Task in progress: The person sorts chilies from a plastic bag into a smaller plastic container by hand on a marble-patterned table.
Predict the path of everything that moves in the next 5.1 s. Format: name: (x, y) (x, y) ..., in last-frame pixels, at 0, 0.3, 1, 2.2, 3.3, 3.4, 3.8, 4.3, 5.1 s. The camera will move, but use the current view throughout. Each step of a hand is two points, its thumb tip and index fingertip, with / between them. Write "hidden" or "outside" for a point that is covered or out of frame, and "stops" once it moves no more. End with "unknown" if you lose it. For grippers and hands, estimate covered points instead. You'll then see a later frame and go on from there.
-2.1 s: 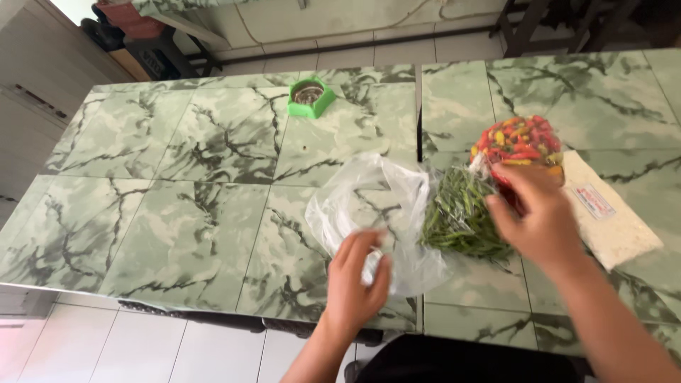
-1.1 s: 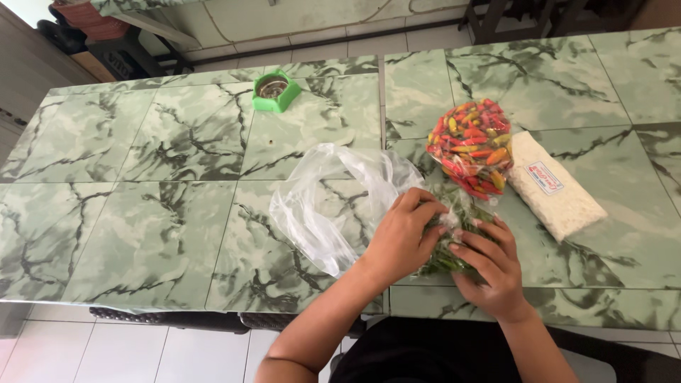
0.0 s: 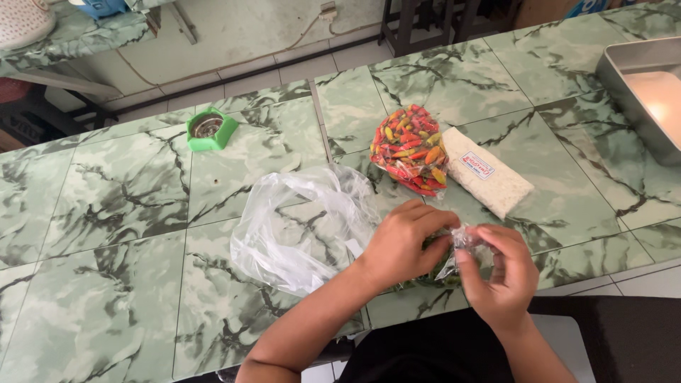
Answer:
bag of green chilies: (442, 261) (436, 255) (432, 256) (428, 257) (436, 266) (436, 265) (423, 252) (420, 232) (361, 175)
left hand: (445, 241)/(453, 222) (438, 239)/(441, 224) (442, 246)/(436, 223) (438, 227)/(422, 217) (449, 237)/(442, 226) (447, 238)/(441, 229) (437, 208)/(436, 209) (437, 252)/(416, 195) (327, 138)/(329, 131)
right hand: (462, 253)/(484, 233) (456, 247)/(471, 231) (452, 248)/(465, 226) (449, 244)/(467, 242) (456, 247)/(479, 228) (455, 248)/(476, 225) (447, 214)/(462, 186) (456, 205)/(465, 180) (414, 175)/(421, 139)

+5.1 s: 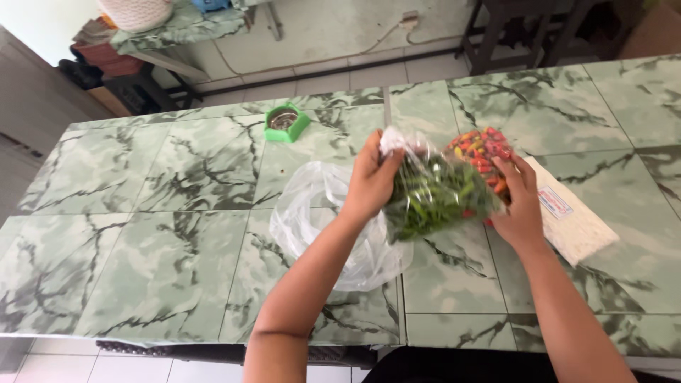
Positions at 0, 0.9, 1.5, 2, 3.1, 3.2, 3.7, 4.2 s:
bag of green chilies: (434, 191) (396, 166) stops
clear plastic bag: (484, 160) (489, 209) (476, 245) (478, 241) (483, 266) (483, 266) (482, 271) (478, 270)
bunch of red and yellow chilies: (484, 160) (487, 209) (476, 245) (483, 242) (485, 268) (487, 272) stops
left hand: (401, 148)/(404, 142) (363, 195)/(349, 195) (441, 229)/(434, 212) (467, 271)/(464, 208) (460, 272)/(466, 260) (463, 276)/(468, 262) (461, 284)/(465, 272) (461, 278)/(465, 269)
right hand: (483, 198)/(497, 163) (529, 204)/(516, 194) (486, 265)/(505, 234) (471, 277)/(486, 268) (494, 267)/(493, 244) (485, 278)/(487, 247) (475, 282)/(485, 268) (478, 282)/(478, 253)

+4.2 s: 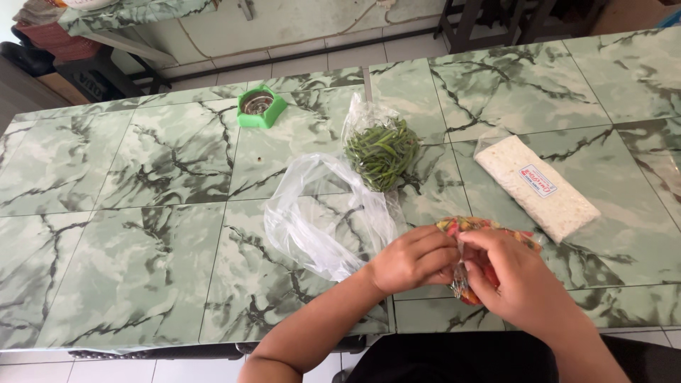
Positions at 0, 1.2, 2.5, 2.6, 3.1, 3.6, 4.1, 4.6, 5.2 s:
clear plastic bag: (470, 255) (474, 261) (467, 260) (467, 261) (471, 261) (479, 260) (486, 258) (482, 258) (505, 262)
bunch of red and yellow chilies: (475, 259) (476, 271) (469, 267) (468, 269) (472, 269) (481, 270) (488, 266) (483, 263) (507, 268)
left hand: (451, 263)/(456, 254) (462, 257)/(468, 246) (461, 259)/(470, 238) (464, 259)/(468, 239) (465, 258)/(471, 236) (464, 253)/(467, 243) (462, 249)/(466, 237) (453, 242)/(453, 233) (481, 265)/(480, 251)
right hand: (468, 266)/(469, 237) (475, 247)/(493, 230) (473, 249)/(479, 220) (471, 250)/(473, 231) (468, 252)/(485, 230) (480, 248)/(493, 212) (505, 228)/(527, 215) (489, 261)/(505, 235) (539, 252)/(548, 236)

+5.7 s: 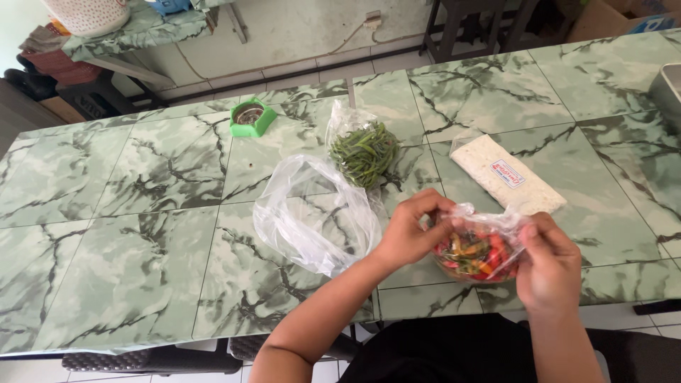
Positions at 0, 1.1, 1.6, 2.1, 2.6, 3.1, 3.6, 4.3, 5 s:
white plastic bag: (317, 213) (317, 213) (317, 213) (317, 213) (317, 213) (336, 238) (310, 247) (343, 230) (347, 232)
clear plastic bag: (479, 245) (498, 218) (451, 225) (439, 209) (430, 212) (414, 204) (346, 223) (339, 217) (312, 196)
bunch of red and yellow chilies: (476, 253) (512, 226) (463, 230) (455, 221) (456, 224) (443, 220) (380, 226) (359, 214) (342, 222)
left hand: (456, 223)/(453, 213) (438, 156)/(467, 153) (377, 151)/(386, 153) (333, 161)/(332, 153) (297, 252)/(303, 220) (335, 271)/(329, 213) (283, 260)/(272, 215) (290, 262)/(272, 209) (299, 262)/(282, 211)
right hand: (531, 228)/(521, 232) (567, 283)/(504, 204) (510, 247)/(473, 191) (504, 213)/(461, 184) (494, 210)/(450, 183) (471, 207)/(433, 173) (409, 213)/(377, 195) (334, 228)/(334, 171) (327, 124)/(318, 130)

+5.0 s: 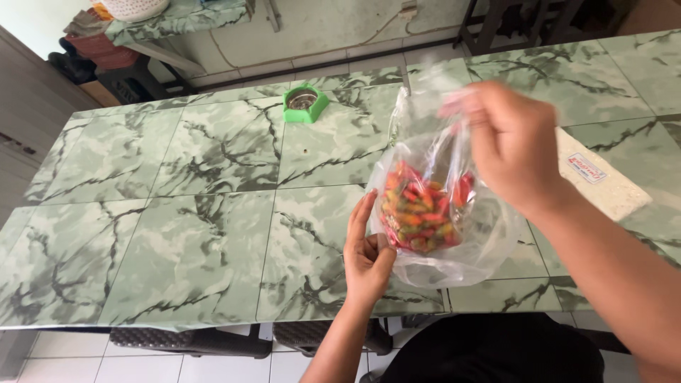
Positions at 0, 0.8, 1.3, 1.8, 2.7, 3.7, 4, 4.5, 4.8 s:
clear plastic bag: (436, 176) (547, 82) (624, 242) (569, 247) (575, 254) (553, 233) (539, 238) (565, 232) (567, 229)
bunch of red and yellow chilies: (421, 210) (444, 224) stops
left hand: (385, 248)/(371, 194) (414, 255)/(402, 238) (590, 239)/(568, 196) (596, 229)/(580, 207) (545, 255)/(550, 244) (531, 255)/(532, 210) (550, 274)/(554, 235) (427, 229)/(442, 220) (441, 205)/(439, 196)
right hand: (467, 97)/(452, 105) outside outside (584, 267)/(596, 243) (633, 244)/(615, 231) (569, 241)/(579, 216) (532, 253)/(540, 209) (550, 237)/(560, 223) (563, 230)/(570, 226)

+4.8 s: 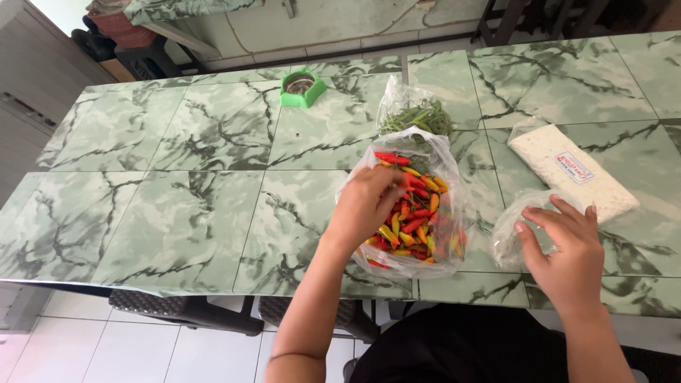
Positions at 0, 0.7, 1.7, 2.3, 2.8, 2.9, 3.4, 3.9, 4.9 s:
orange chili: hidden (511, 244) (526, 230) (526, 230) (526, 230) (526, 230) (526, 230) (526, 230) hidden
red chili: hidden hidden hidden hidden hidden hidden (436, 271) (463, 281) (543, 230)
left hand: (400, 193)/(399, 183) (511, 249)/(519, 244) (507, 230)/(513, 212) (422, 226)/(418, 214) (404, 206)/(404, 197) (401, 211)/(403, 200) (416, 274)/(421, 262) (449, 279)/(454, 267) (534, 240)/(549, 226)
right hand: (520, 225)/(527, 221) (523, 260)/(527, 261) (582, 289)/(574, 273) (515, 285)/(499, 275) (489, 274)/(481, 265) (470, 264)/(466, 255) (455, 275)/(448, 285) (483, 287)/(468, 294) (580, 267)/(564, 253)

